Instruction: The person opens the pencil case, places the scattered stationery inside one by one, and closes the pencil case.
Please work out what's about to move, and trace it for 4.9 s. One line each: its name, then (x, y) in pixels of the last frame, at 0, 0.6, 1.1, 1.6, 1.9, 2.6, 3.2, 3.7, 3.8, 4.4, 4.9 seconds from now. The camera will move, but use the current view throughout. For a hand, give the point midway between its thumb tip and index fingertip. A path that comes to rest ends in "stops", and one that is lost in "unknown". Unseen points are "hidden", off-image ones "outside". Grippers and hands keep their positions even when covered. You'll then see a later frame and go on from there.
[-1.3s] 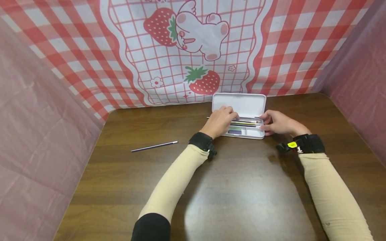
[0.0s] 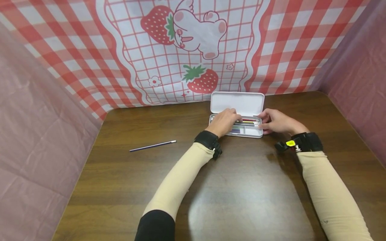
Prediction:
left hand: (241, 121) (240, 122) (244, 114) (239, 113) (232, 110) (216, 114) (206, 122) (195, 130) (193, 131) (180, 136) (164, 140)

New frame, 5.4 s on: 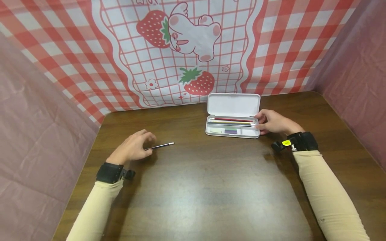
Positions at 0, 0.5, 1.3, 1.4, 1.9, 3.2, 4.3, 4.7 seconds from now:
dark blue pencil: (151, 148) (152, 148) (153, 149) (153, 149) (153, 149) (164, 135) (183, 121) (193, 119)
left hand: (158, 146) (157, 151) (158, 150) (158, 150) (158, 150) (168, 134) (188, 121) (199, 119)

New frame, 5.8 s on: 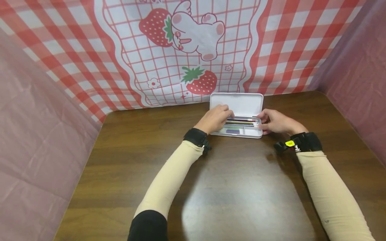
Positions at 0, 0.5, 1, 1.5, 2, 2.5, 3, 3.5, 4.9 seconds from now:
dark blue pencil: (230, 118) (235, 120) stops
left hand: (233, 118) (238, 118) (239, 121) (239, 118) (228, 112) (212, 112) (214, 124) (215, 125) unknown
right hand: (261, 124) (261, 124) (261, 124) (261, 124) (261, 124) (261, 124) (261, 124) (260, 124) (247, 93)

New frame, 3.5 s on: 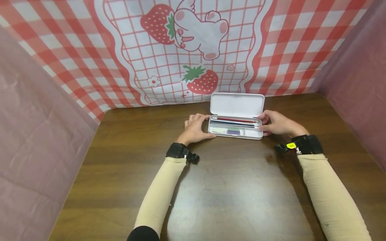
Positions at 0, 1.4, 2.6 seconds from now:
white hinged pencil case: (236, 117) (236, 117) (234, 125)
right hand: (261, 125) (249, 94) (241, 133)

